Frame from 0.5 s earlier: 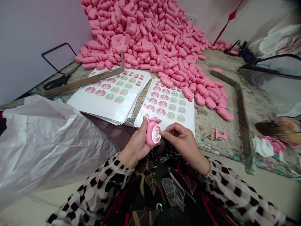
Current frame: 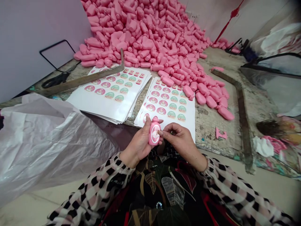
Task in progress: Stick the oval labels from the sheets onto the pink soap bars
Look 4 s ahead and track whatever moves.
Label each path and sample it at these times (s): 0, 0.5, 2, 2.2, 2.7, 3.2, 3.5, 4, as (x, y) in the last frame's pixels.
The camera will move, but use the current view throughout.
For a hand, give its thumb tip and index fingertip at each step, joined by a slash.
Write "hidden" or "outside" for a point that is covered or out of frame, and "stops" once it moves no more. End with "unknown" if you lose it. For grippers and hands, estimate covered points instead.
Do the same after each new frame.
pink soap bar: (154, 133) (160, 138) hidden hidden hidden hidden hidden hidden
pink soap bar: (226, 114) (226, 114) (193, 128) (177, 120) (155, 122) (154, 133) (152, 134) (153, 136)
pink soap bar: (188, 92) (188, 92) (188, 92) (188, 92) (174, 94) (170, 99) stops
left hand: (149, 117)/(163, 122) (170, 141)/(164, 123) (185, 121)/(187, 120) (172, 114)/(175, 116) (156, 116)/(159, 117) (151, 136)/(157, 126) (149, 138)/(158, 127) (151, 139)/(160, 126)
right hand: (162, 132)/(163, 134) (164, 135)/(164, 130) (190, 131)/(184, 127) (185, 113)/(182, 115) (182, 101)/(181, 94) (164, 118)/(163, 118) (162, 118)/(162, 119) (160, 120)/(160, 122)

